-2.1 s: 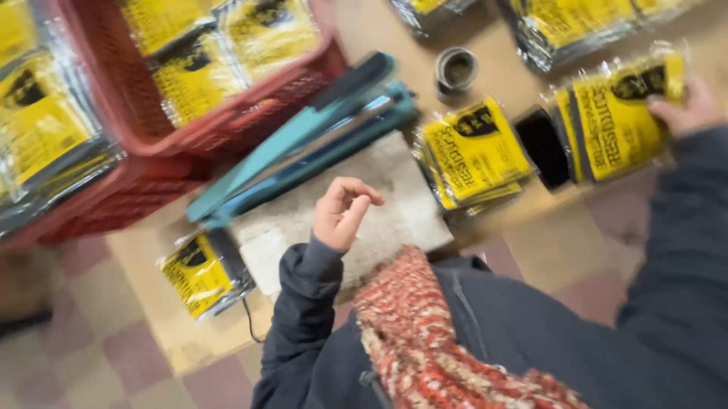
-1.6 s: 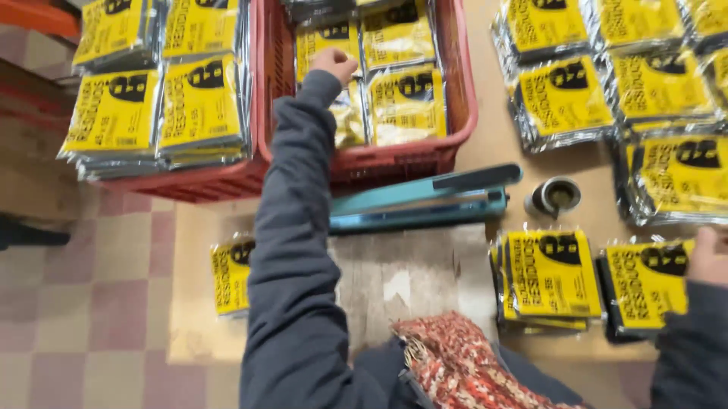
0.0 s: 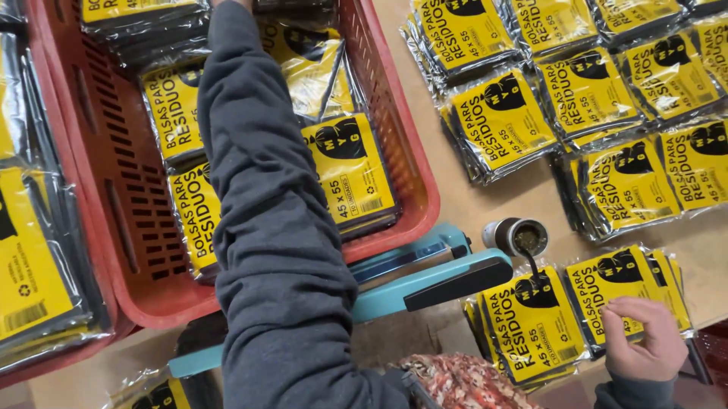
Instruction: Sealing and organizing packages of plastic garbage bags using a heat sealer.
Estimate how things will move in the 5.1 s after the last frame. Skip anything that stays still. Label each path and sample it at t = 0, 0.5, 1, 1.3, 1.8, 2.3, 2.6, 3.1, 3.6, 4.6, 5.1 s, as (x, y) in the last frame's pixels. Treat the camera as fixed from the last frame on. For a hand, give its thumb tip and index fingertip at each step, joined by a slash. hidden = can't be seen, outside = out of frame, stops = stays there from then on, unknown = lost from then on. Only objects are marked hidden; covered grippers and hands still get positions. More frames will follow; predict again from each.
yellow garbage bag pack: hidden hidden hidden hidden hidden hidden outside outside outside (302, 320) (304, 319)
yellow garbage bag pack: hidden hidden hidden hidden hidden hidden hidden hidden (309, 360) (380, 272) (378, 273)
right hand: (608, 306)/(615, 310) (622, 315)/(628, 317) (426, 309)/(424, 305) (305, 364)/(295, 351) (325, 402)/(311, 403) (302, 365)/(292, 359) (314, 350)/(309, 341) (304, 334)/(302, 335) (359, 327)/(361, 329) (379, 305)/(369, 264) (371, 304)/(368, 260)

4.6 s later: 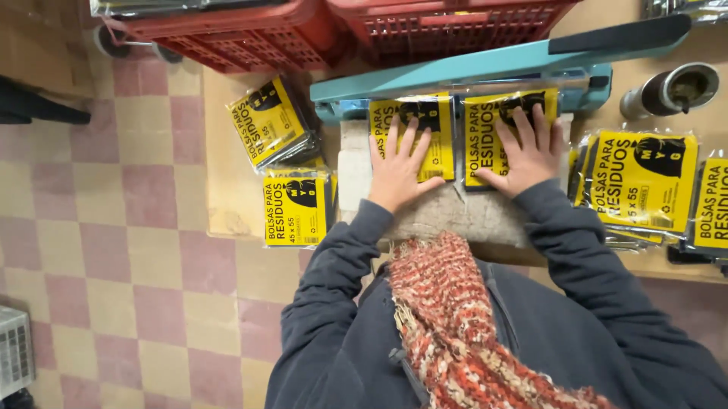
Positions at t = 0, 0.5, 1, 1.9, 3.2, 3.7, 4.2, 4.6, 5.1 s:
teal heat sealer: (489, 66) (489, 66) (479, 70) (450, 79) hidden (462, 92) (467, 75) (509, 71) (509, 71)
yellow garbage bag pack: (511, 136) (510, 136) (507, 131) (492, 129) (494, 149) (494, 149) (494, 149) (494, 149) (542, 132)
yellow garbage bag pack: hidden hidden hidden hidden (249, 104) (264, 115) (275, 98) (280, 113) (279, 116)
left hand: (446, 180)/(427, 129) (445, 185)/(431, 130) (507, 154)/(497, 100) (507, 182)/(512, 128) (282, 147)/(283, 113) (282, 135)/(285, 120) (295, 142)/(301, 129) (304, 138)/(303, 131) (308, 139)/(306, 127)
right hand: (479, 171)/(498, 122) (471, 166)/(499, 116) (534, 33)/(557, 27) (518, 47)/(524, 48) unknown

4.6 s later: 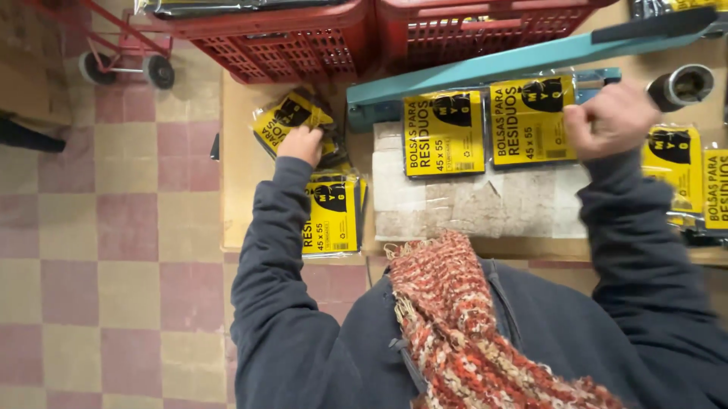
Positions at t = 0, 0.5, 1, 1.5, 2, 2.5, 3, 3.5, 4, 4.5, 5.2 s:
yellow garbage bag pack: (444, 134) (444, 134) (473, 143) (620, 149) outside hidden hidden hidden hidden hidden hidden
yellow garbage bag pack: (532, 120) (553, 125) (470, 132) (568, 153) outside (713, 169) (713, 169) (713, 169) (713, 169) hidden hidden
yellow garbage bag pack: (295, 120) (294, 124) (348, 112) (467, 156) (461, 173) (447, 182) (444, 179) (419, 156) (422, 143) (426, 136) (422, 141)
yellow garbage bag pack: hidden hidden hidden hidden hidden hidden (510, 162) (517, 136) stops
left hand: (319, 144)/(318, 138) (322, 146)/(319, 134) (364, 156)/(363, 154) (465, 198)/(466, 195) (452, 188)/(434, 170) (425, 163)/(413, 158) (398, 163)/(395, 157) (391, 109)/(390, 112) (381, 98)/(375, 99) (418, 129)/(395, 116) (433, 152)/(401, 106)
right hand: (574, 104)/(587, 114) (573, 118)/(577, 108) (488, 123)/(499, 120) (563, 169)/(578, 146) outside (500, 168)/(503, 149) (551, 140)/(544, 138) (557, 90)/(556, 87) (562, 81)/(560, 82) (555, 95)/(569, 84) (478, 160)/(497, 113)

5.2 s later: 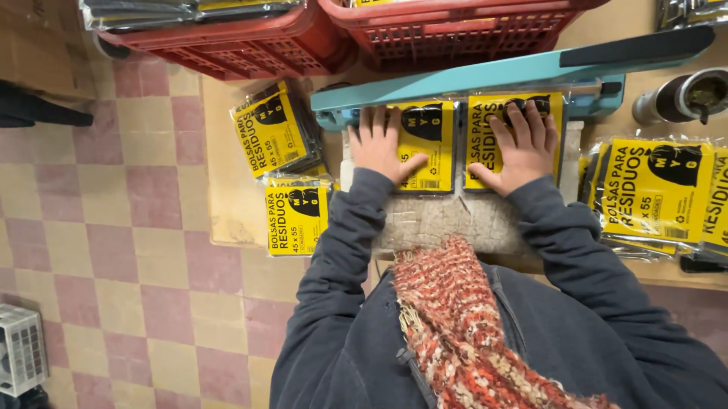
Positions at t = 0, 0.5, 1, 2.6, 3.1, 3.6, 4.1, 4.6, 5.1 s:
teal heat sealer: (495, 75) (495, 75) (485, 75) hidden hidden (489, 85) (520, 87) stops
yellow garbage bag pack: (414, 145) (413, 142) (414, 139) (420, 152) (420, 152) (420, 152) (420, 152) (420, 152) (459, 137)
yellow garbage bag pack: (512, 142) (515, 143) (517, 159) (517, 159) (517, 159) (517, 159) (534, 137) (534, 135) (457, 138)
yellow garbage bag pack: hidden hidden hidden (317, 215) (318, 208) (309, 195) (385, 241) (415, 177) (427, 203)
yellow garbage bag pack: hidden hidden hidden hidden hidden hidden (397, 211) (459, 159) (475, 188)
left hand: (426, 156)/(394, 107) (447, 187)/(424, 128) (452, 192)/(430, 134) (281, 179)/(275, 181) (286, 171)/(282, 171) (275, 187)/(272, 187) (328, 207)/(322, 210) (373, 140)/(372, 133) (398, 153)/(394, 141)
right hand: (472, 167)/(494, 119) (474, 170)/(494, 123) (548, 28)/(567, 24) unknown

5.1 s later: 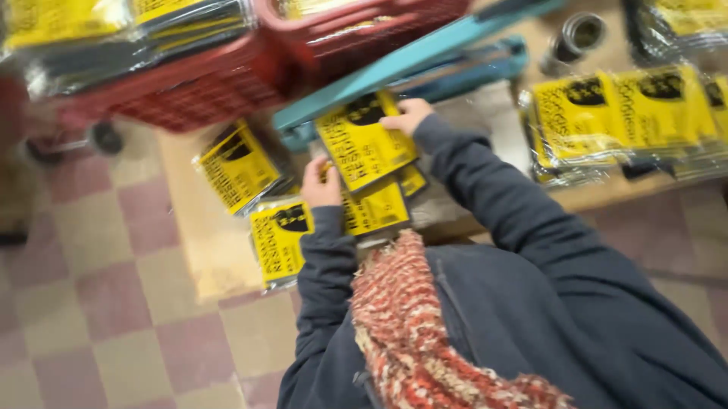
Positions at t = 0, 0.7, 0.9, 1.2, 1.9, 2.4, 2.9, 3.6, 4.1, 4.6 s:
teal heat sealer: (404, 66) (404, 66) (404, 66) (404, 66) (404, 66) (404, 66) (404, 66) (404, 66) (404, 66) (386, 85)
yellow garbage bag pack: (362, 139) (653, 132) hidden hidden hidden hidden hidden hidden hidden hidden
yellow garbage bag pack: (369, 140) (671, 127) (658, 132) (598, 156) stops
yellow garbage bag pack: (373, 204) (382, 180) (382, 181) (380, 188) (359, 171) (356, 174) (351, 174) (354, 169) (359, 166) (349, 162)
yellow garbage bag pack: (411, 178) (414, 171) (418, 164) (416, 170) (452, 132) (452, 139) (438, 137) (440, 138) (442, 139) (437, 126)
left hand: (332, 168)/(325, 159) (336, 150)/(335, 145) (341, 149)/(339, 144) (343, 156)/(337, 147) (367, 175)/(345, 157) (401, 215)/(398, 173) (384, 192)/(346, 146) (366, 178)/(323, 139) (371, 178)/(333, 148) (459, 195)/(455, 138)
right hand: (385, 121)/(393, 121) (684, 117)/(700, 100) unknown

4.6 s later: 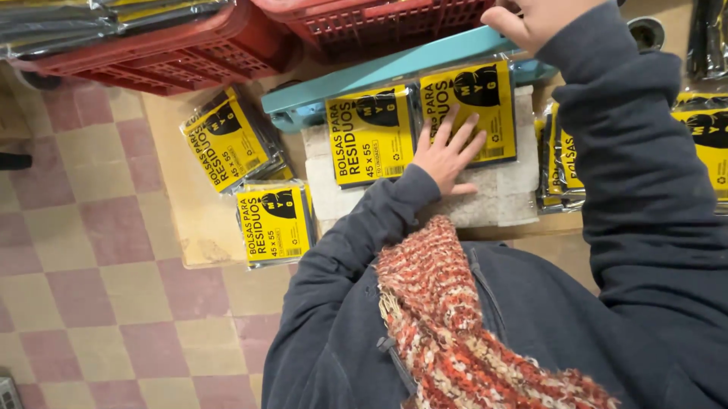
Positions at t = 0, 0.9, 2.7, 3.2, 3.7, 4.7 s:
teal heat sealer: (421, 61) (410, 76) hidden hidden (446, 50) (445, 37)
yellow garbage bag pack: (468, 116) (465, 119) (472, 127) (472, 127) (472, 127) (491, 118)
yellow garbage bag pack: hidden hidden (304, 216) (314, 211) (282, 188) (402, 192)
yellow garbage bag pack: hidden hidden hidden hidden (293, 175) (286, 205)
left hand: (474, 192)/(482, 132) (474, 177)/(481, 133) (276, 187)/(262, 183) (277, 182)/(274, 183) (244, 200)/(243, 197) (386, 141)/(390, 132)
right hand: (491, 18)/(506, 12) (489, 28)/(499, 28) unknown

